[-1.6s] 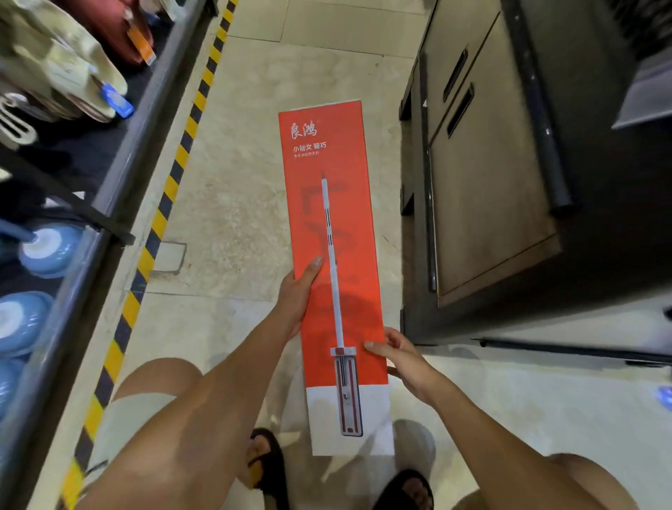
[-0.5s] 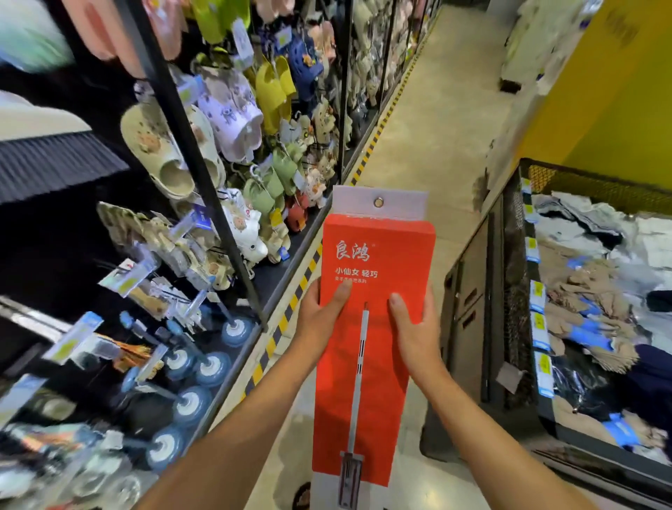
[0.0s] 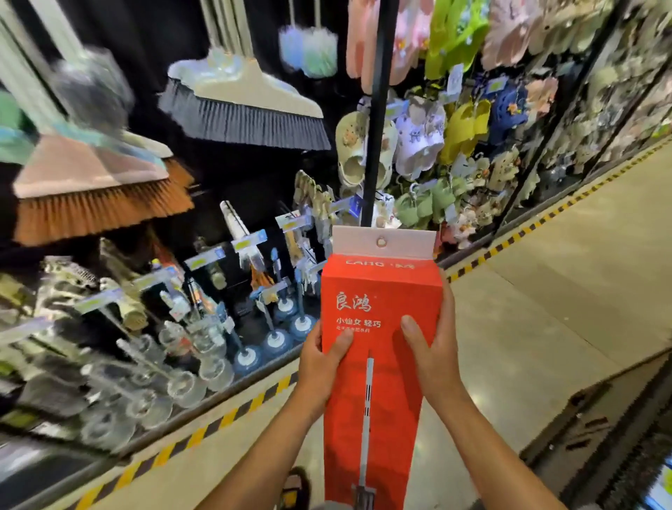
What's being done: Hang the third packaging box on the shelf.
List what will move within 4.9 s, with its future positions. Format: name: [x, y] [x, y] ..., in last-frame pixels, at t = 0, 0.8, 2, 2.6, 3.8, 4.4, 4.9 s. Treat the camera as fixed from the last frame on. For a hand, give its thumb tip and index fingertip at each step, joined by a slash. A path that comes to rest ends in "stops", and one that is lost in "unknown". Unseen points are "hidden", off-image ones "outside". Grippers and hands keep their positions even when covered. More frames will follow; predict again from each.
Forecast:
red and white mop packaging box: [373, 373] outside hidden hidden hidden hidden hidden
left hand: [355, 331]/[348, 321] outside unknown
right hand: [403, 313]/[437, 270] outside unknown

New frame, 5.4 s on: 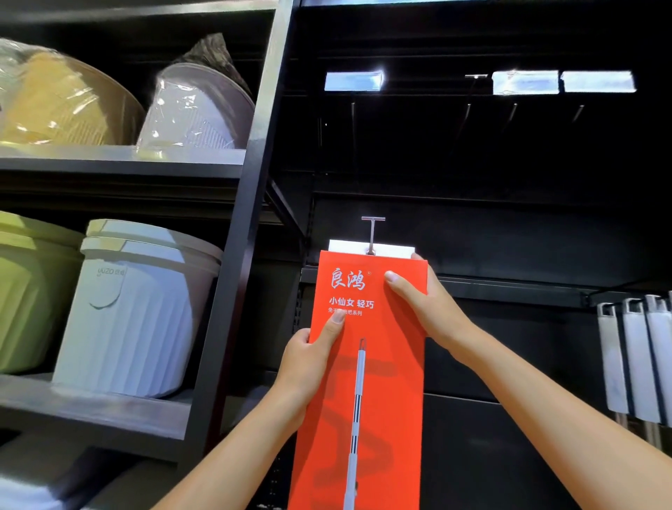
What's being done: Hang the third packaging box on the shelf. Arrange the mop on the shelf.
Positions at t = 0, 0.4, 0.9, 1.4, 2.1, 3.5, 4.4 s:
red and white mop packaging box: [362, 400] [358, 404] [360, 407] [347, 432] [320, 447] [310, 440] [310, 440]
bunch of white flat mops with steel handles: [640, 405] [640, 405] [640, 405] [640, 405] [640, 405] [640, 405] outside
left hand: [345, 311]/[345, 333] [341, 315]/[332, 333] [343, 320]/[331, 331] [317, 353]/[348, 360] [322, 425]/[346, 433] outside outside
right hand: [386, 272]/[396, 254] [381, 279]/[390, 261] [388, 289]/[395, 274] [408, 395]/[387, 395] [418, 433]/[399, 418] outside outside

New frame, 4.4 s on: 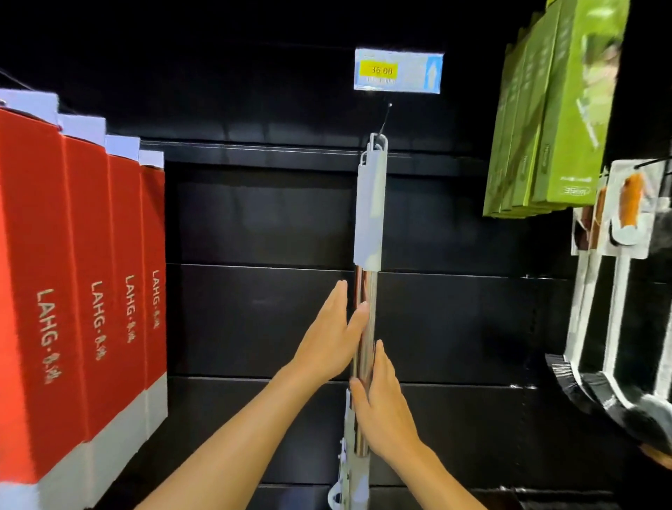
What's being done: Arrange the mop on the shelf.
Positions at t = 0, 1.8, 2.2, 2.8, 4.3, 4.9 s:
bunch of white flat mops with steel handles: [363, 352] [360, 356] [359, 358] [359, 374] [375, 436] [357, 418]
left hand: [366, 302]/[344, 275] [355, 313]/[367, 324] [347, 312]/[363, 322] [346, 439]/[357, 456] outside outside

